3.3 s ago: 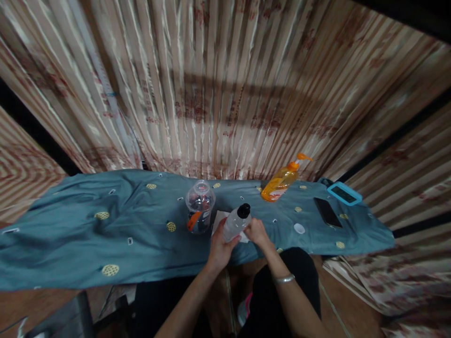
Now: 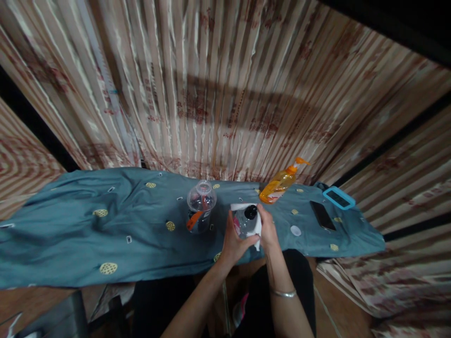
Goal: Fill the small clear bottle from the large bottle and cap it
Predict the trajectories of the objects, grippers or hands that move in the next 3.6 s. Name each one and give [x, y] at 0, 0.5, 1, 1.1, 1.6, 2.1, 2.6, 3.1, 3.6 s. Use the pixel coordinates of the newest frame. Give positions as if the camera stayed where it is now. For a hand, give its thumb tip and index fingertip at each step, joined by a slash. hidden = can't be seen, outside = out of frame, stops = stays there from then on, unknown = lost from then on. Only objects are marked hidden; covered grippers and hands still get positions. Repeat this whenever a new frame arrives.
small clear bottle with pink label and black cap: hidden [247, 224] [238, 224] [236, 222] [244, 222] [243, 226] [244, 225] [244, 226] [251, 228]
white wiping cloth: [255, 223] [244, 253] [242, 252] [241, 252] [252, 229] [252, 229] [252, 230] [248, 250] [241, 267]
right hand: [258, 206]/[249, 209] [246, 218]/[240, 225] [243, 213]/[239, 222] [245, 217]/[240, 226] [257, 207]/[251, 218] unknown

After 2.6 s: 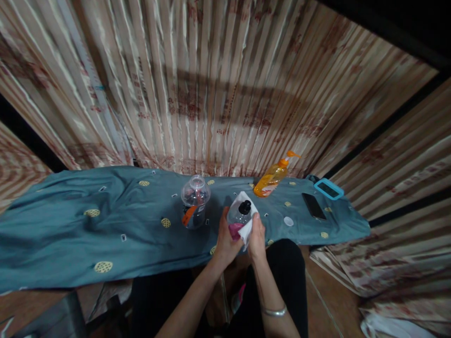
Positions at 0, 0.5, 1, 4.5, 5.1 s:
small clear bottle with pink label and black cap: [239, 219] [241, 221] [247, 221] [275, 193] [275, 188]
white wiping cloth: [247, 223] [244, 244] [237, 260] [244, 224] [242, 220]
left hand: [243, 237]/[230, 209] [244, 233]/[230, 209] [245, 238]/[236, 211] [200, 224]/[185, 210] [201, 223]/[184, 207]
right hand: [255, 211]/[243, 212] [246, 214]/[237, 218] [244, 227]/[234, 236] [266, 200]/[274, 200] [246, 223]/[252, 216]

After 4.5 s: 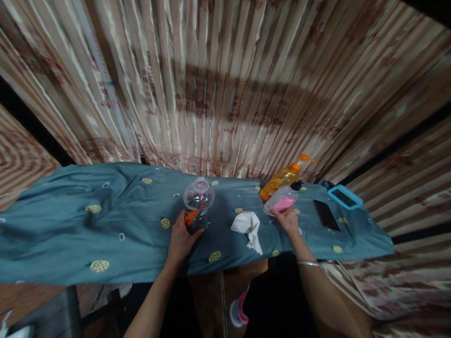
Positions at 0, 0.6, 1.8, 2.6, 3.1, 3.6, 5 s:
large clear bottle with orange strap: [198, 205] [198, 204] [206, 208] [213, 215] [213, 214] [213, 210] [208, 203]
white wiping cloth: [247, 228] [245, 224] [245, 234] [245, 234] [245, 234] [245, 234] [216, 207]
white round bottle cap: [300, 231] [300, 231] [247, 217] [236, 209] [227, 203] [227, 191] hidden
left hand: [201, 226]/[186, 210] [202, 225]/[185, 208] [203, 230]/[193, 212] [202, 230]/[195, 211] [202, 231]/[194, 212] [203, 229]/[195, 210] [220, 224]/[207, 200]
right hand: [272, 205]/[281, 205] [249, 229]/[257, 220] [242, 220]/[245, 206] [232, 215]/[227, 201] [220, 212]/[233, 210] [224, 196]/[230, 191] [226, 200]/[226, 185]

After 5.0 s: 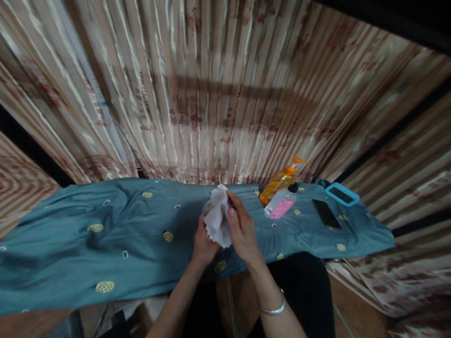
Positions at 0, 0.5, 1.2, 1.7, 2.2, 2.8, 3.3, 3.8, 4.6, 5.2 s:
large clear bottle with orange strap: [210, 212] [222, 224] [227, 225] [230, 226] [229, 225] [225, 222] [231, 228] [228, 226] [232, 231] [223, 221]
white wiping cloth: [218, 217] [230, 245] [240, 239] [246, 236] [231, 260] [240, 236] [247, 225] [233, 257] [237, 256] [235, 266]
white round bottle cap: hidden [227, 206] [230, 209] [233, 212] [235, 208] [230, 206] [237, 214] [234, 209] [237, 215] [221, 203]
left hand: [224, 232]/[209, 209] [228, 238]/[215, 216] [234, 241]/[211, 210] [234, 241]/[225, 222] [236, 239]/[221, 217] [230, 237]/[215, 216] [238, 246]/[226, 224] [233, 242]/[217, 219] [236, 249]/[223, 223] [237, 240]/[219, 220]
right hand: [228, 209]/[227, 194] [231, 221]/[221, 224] [239, 216]/[227, 217] [253, 204]/[239, 199] [237, 226]/[230, 226] [241, 205]/[228, 211] [250, 206]/[236, 207] [237, 224]/[229, 231] [241, 224]/[233, 230] [237, 237]/[229, 241]

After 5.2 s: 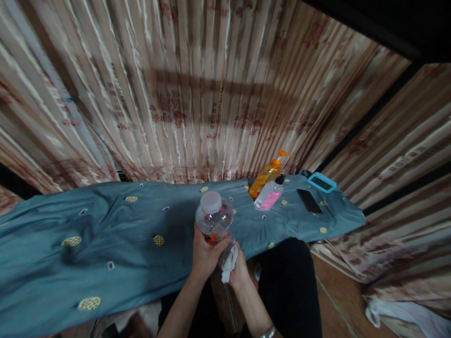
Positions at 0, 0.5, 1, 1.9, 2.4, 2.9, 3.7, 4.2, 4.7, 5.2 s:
large clear bottle with orange strap: [214, 219] [221, 222] [224, 226] [217, 227] [188, 217] [173, 216] [151, 216] stops
white wiping cloth: [229, 262] [233, 245] [239, 223] [232, 248] [205, 253] [237, 197] [258, 220] [193, 244] [232, 194] [197, 244]
white round bottle cap: [211, 202] [226, 205] [229, 208] [217, 210] [182, 201] [166, 198] [142, 194] stops
left hand: [229, 236]/[210, 218] [227, 235]/[210, 216] [227, 243]/[214, 219] [227, 241]/[209, 222] [204, 226]/[185, 217] unknown
right hand: [229, 234]/[221, 238] [239, 229]/[230, 228] [239, 200]/[230, 210] [228, 213]/[222, 223] [213, 230]/[204, 234] [232, 200]/[235, 197] [261, 231]/[253, 220] [195, 256]/[183, 246] [222, 202]/[223, 196] [204, 256]/[191, 247]

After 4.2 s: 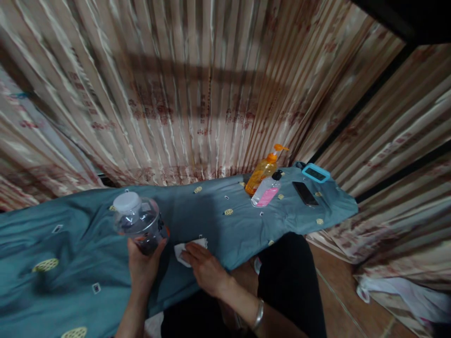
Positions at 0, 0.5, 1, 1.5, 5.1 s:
white wiping cloth: [189, 251] [227, 193] [194, 250] [239, 232] [222, 235]
white round bottle cap: [128, 203] [128, 202] [129, 202] [126, 201] [111, 199]
left hand: [165, 238]/[144, 239] [164, 238]/[145, 237] [166, 238]/[146, 238] [166, 237]/[144, 238] [167, 238]/[130, 231]
right hand: [192, 263]/[179, 254] [217, 202]/[218, 195] [202, 262]/[187, 254] [243, 246]/[231, 232] [301, 196]/[317, 199]

